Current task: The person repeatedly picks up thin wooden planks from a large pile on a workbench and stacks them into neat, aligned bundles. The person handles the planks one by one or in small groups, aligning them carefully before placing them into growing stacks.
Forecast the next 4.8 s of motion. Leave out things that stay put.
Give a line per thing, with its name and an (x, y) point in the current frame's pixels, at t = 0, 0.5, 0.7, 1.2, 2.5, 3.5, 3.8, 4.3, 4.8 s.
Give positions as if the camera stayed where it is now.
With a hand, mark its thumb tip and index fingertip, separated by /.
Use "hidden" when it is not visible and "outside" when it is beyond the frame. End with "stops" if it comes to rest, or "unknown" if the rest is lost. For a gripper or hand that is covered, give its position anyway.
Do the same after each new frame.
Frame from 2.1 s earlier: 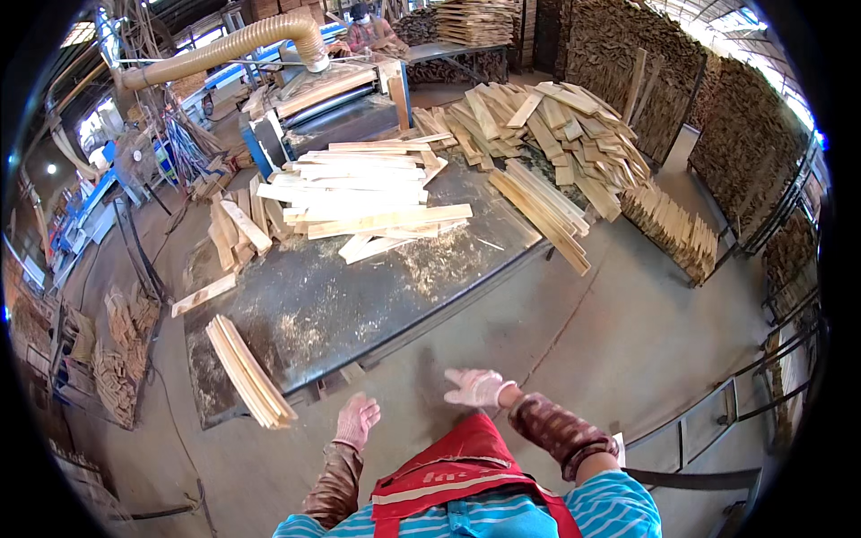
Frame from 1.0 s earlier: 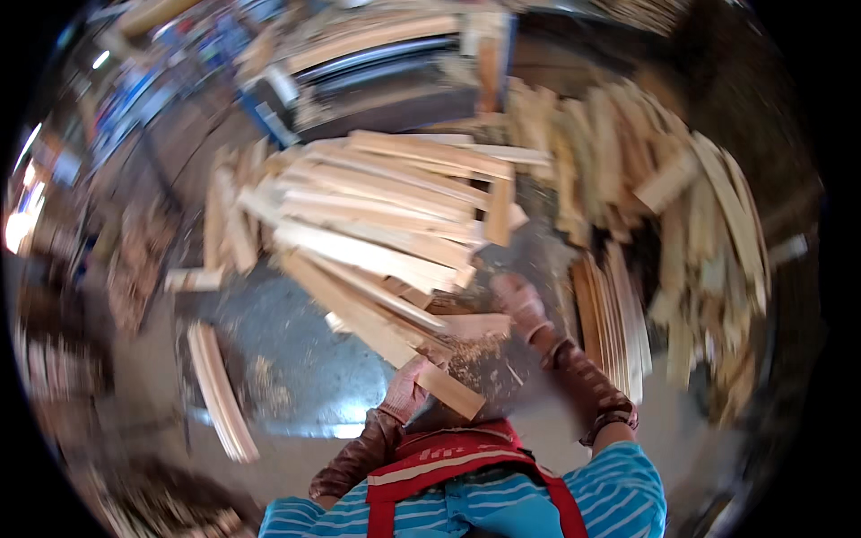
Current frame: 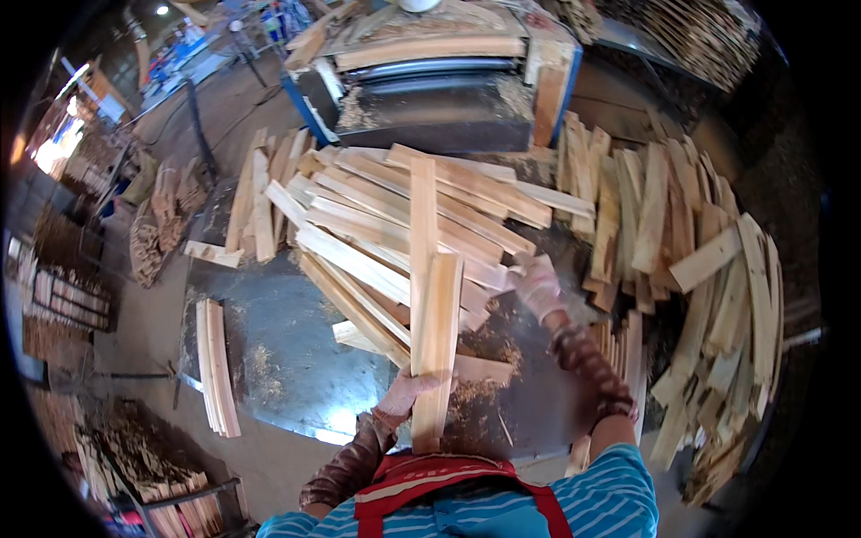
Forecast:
bundle of pale wooden planks: hidden hidden hidden hidden hidden (353, 297) (317, 303) (327, 336) (313, 368)
long wooden plank: (422, 276) (381, 272) (380, 262) (415, 340) hidden hidden hidden hidden hidden
short wooden plank: (439, 336) (383, 305) (418, 318) (585, 319) hidden hidden hidden hidden hidden
left hand: (440, 378)/(447, 365) (400, 365)/(396, 352) (385, 346)/(375, 327) (428, 376)/(395, 342) (243, 241)/(236, 231) (361, 326)/(369, 314) (343, 349)/(344, 335) (343, 359)/(347, 349) (334, 396)/(321, 393)
right hand: (512, 273)/(517, 256) (460, 352)/(476, 317) (414, 374)/(437, 337) (563, 400)/(578, 383) (462, 391)/(467, 354) (422, 329)/(419, 301) (456, 279)/(473, 250) (373, 405)/(394, 399) (447, 312)/(451, 284)

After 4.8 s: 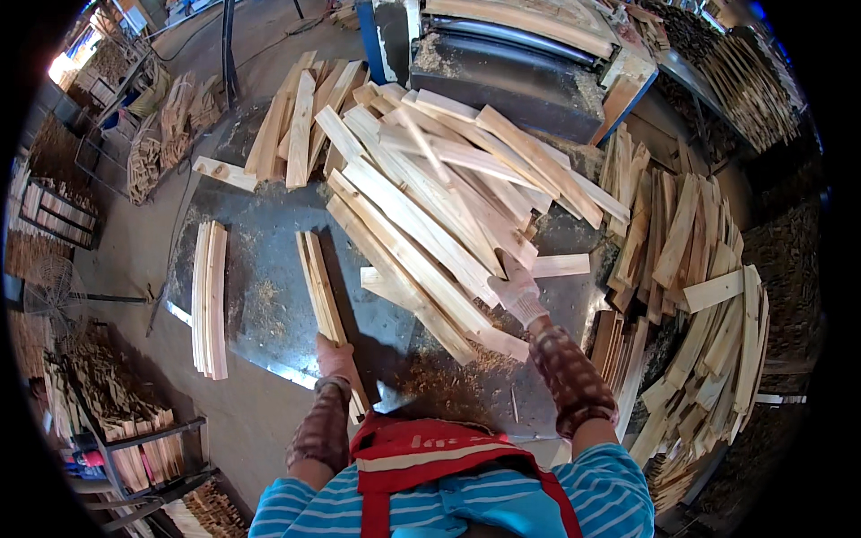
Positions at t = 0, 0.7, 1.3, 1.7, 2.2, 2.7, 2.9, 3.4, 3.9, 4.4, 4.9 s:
bundle of tan wooden planks: (619, 360) (619, 360) (619, 360) (619, 360) (619, 360) (619, 360) (619, 360) (619, 360) (619, 360) (603, 390) (610, 382)
thin wooden plank: (410, 265) (410, 265) (364, 287) (296, 313) (311, 325) (326, 319) hidden hidden hidden hidden hidden
thin wooden plank: (397, 282) (397, 282) (399, 285) (395, 270) (388, 296) (358, 315) hidden hidden hidden hidden hidden
pale wooden plank: hidden hidden hidden hidden (400, 253) (400, 253) (400, 253) (400, 253) (400, 253) (404, 252) (389, 271)
left hand: (345, 346)/(330, 340) (354, 344)/(333, 342) (376, 320)/(379, 315) (312, 356)/(311, 345) (324, 363)/(325, 353) (337, 362)/(334, 355) (332, 358)/(333, 353) (311, 341)/(315, 341) (448, 372)/(445, 350) (444, 299)/(427, 295) (416, 318)/(414, 308)
right hand: (491, 278)/(498, 251) (395, 328)/(407, 309) (416, 347)/(424, 323) (446, 335)/(445, 309) (417, 339)/(417, 344) (381, 367)/(385, 368) (356, 364)/(370, 350) (365, 363)/(371, 358) (446, 368)/(465, 339) (563, 433)/(567, 437) (471, 296)/(479, 266)

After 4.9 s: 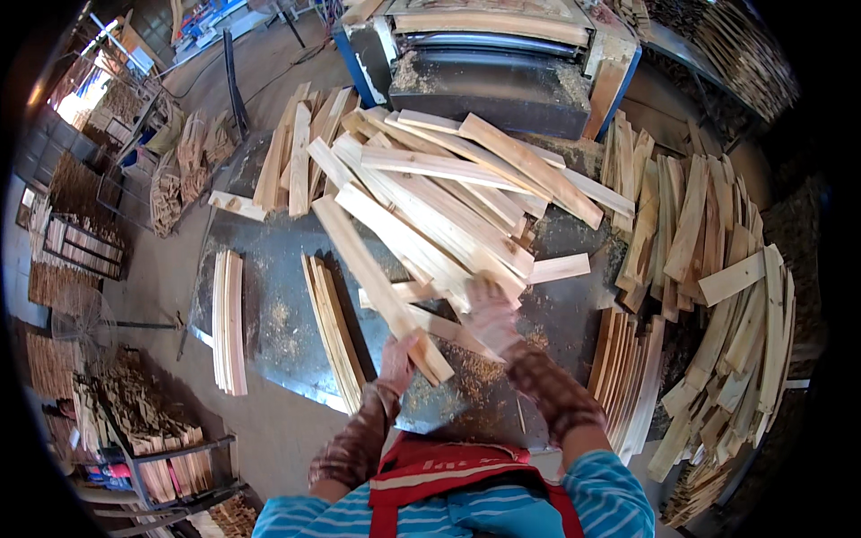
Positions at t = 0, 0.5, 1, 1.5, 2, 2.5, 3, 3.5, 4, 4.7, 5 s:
bundle of pale wooden planks: (332, 330) (332, 330) (332, 330) (332, 330) (332, 330) (335, 345) (345, 347) (330, 341) (308, 333) stops
pale wooden plank: (381, 289) (380, 266) (384, 253) (344, 275) (315, 345) hidden hidden hidden hidden hidden hidden
pale wooden plank: hidden hidden hidden hidden (449, 231) (421, 248) (297, 306) (311, 339) hidden hidden hidden
pale wooden plank: hidden hidden hidden hidden hidden (365, 208) (365, 208) (349, 202) (327, 252) (305, 300) (273, 340)
knotty wooden planks: hidden hidden hidden hidden hidden hidden hidden (394, 213) (394, 213) (399, 216) (381, 241)
left hand: (414, 333)/(413, 323) (414, 329)/(408, 313) (411, 316)/(405, 298) (368, 334)/(377, 330) (336, 386)/(334, 378) (337, 344)/(325, 329) (317, 371)/(311, 347) (325, 371)/(324, 364) (385, 304)/(394, 301) (344, 361)/(344, 353) (315, 389)/(311, 382)
right hand: (467, 308)/(472, 278) (461, 285)/(463, 267) (465, 275)/(465, 256) (474, 264)/(484, 238) (498, 272)/(514, 239) (446, 329)/(464, 307) (403, 342)/(420, 319) (419, 269)/(414, 241) (387, 344)/(388, 313) (438, 273)/(461, 237) (419, 310)/(439, 270)

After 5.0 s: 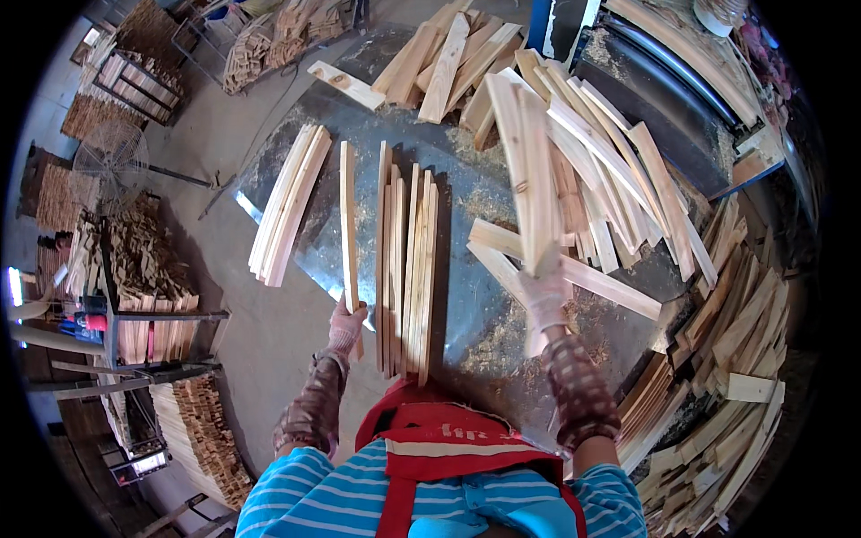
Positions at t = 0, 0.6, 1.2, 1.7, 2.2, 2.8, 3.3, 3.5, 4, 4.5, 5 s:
bundle of pale wooden planks: (408, 266) (412, 268) (408, 265) (407, 260) (423, 265) (420, 264) (413, 260) (413, 260) (422, 265) (423, 266) (434, 271)
pale wooden plank: (350, 242) (381, 265) hidden hidden hidden hidden hidden hidden hidden hidden hidden
knotty wooden planks: (531, 195) (436, 264) hidden hidden hidden hidden hidden hidden hidden hidden hidden
left hand: (364, 308)/(361, 299) (400, 315)/(387, 292) (372, 310)/(376, 295) (368, 307)/(377, 292) (367, 309)/(372, 291) (404, 311)/(398, 294) (392, 314)/(389, 291) (389, 303)/(381, 284) (412, 307)/(401, 282) (405, 308)/(379, 288) (399, 292)/(396, 285)
right hand: (518, 276)/(552, 246) (439, 322)/(451, 311) (430, 313)/(440, 296) (370, 294)/(400, 274) (452, 293)/(457, 271) (450, 302)/(457, 291) (388, 284)/(410, 270) (432, 295)/(457, 275) (458, 310)/(472, 303) (466, 322)/(477, 313) (469, 324)/(476, 315)

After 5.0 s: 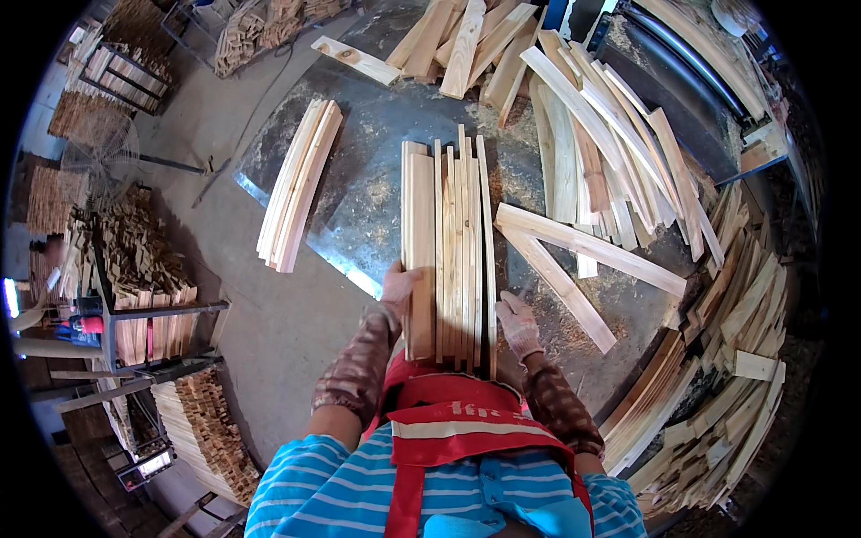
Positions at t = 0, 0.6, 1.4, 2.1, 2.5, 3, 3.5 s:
bundle of tan wooden planks: (651, 397) (651, 397) (651, 397) (651, 397) (672, 423) (651, 428) (621, 404)
small stack of pale planks: (420, 249) (405, 240) (436, 223) (659, 362) (663, 433) (668, 397) (625, 347)
left hand: (427, 271)/(422, 265) (414, 271)/(416, 256) (441, 266)/(450, 251) (582, 388)/(593, 378) (606, 408)/(606, 390) (619, 366)/(605, 370) (596, 357)/(604, 325)
right hand: (498, 304)/(503, 295) (447, 305)/(468, 271) (529, 342)/(545, 300) (604, 429)/(638, 412) (599, 475)/(622, 468) (600, 443)/(623, 433) (648, 423)/(649, 428)

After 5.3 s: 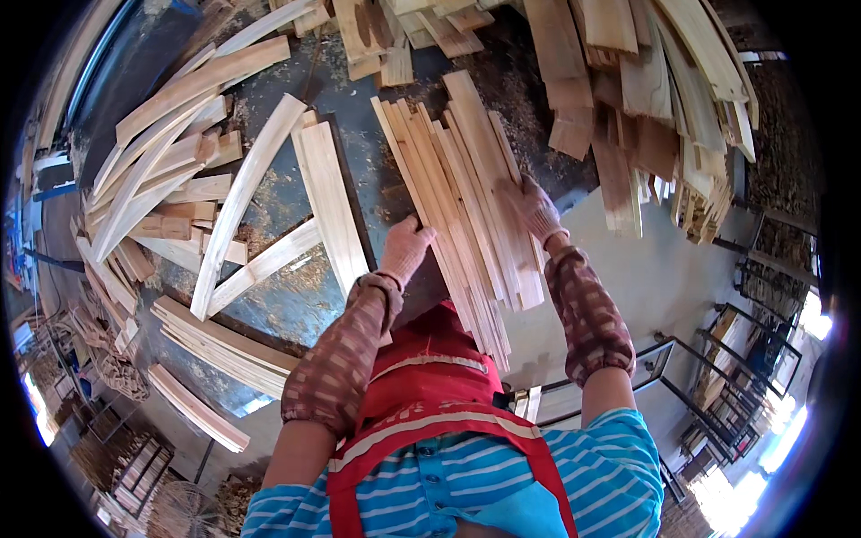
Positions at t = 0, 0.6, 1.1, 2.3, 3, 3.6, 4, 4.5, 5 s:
bundle of tan wooden planks: (464, 208) (468, 204) (439, 190) (429, 223) stops
long pale wooden plank: (239, 199) (239, 199) (239, 199) (251, 214) (202, 341) (209, 286) (466, 189) hidden hidden
pinkish wooden plank: (265, 266) (265, 266) (265, 266) (265, 266) (265, 266) (265, 266) (275, 258) (206, 336) (378, 212)
left hand: (431, 230)/(428, 225) (452, 232)/(443, 225) (349, 301)/(322, 286) (285, 384)/(285, 376) (252, 364)/(231, 352) (237, 339)/(228, 303) (243, 298)/(223, 274) (191, 363)/(181, 348) (179, 276)/(165, 267)
right hand: (506, 184)/(514, 177) (512, 161)/(526, 160) (435, 216)/(437, 185) (235, 286)/(221, 255) (195, 363)/(189, 358) (265, 328)/(245, 298) (484, 270)/(493, 273) (267, 322)/(242, 282) (415, 303)/(419, 274)

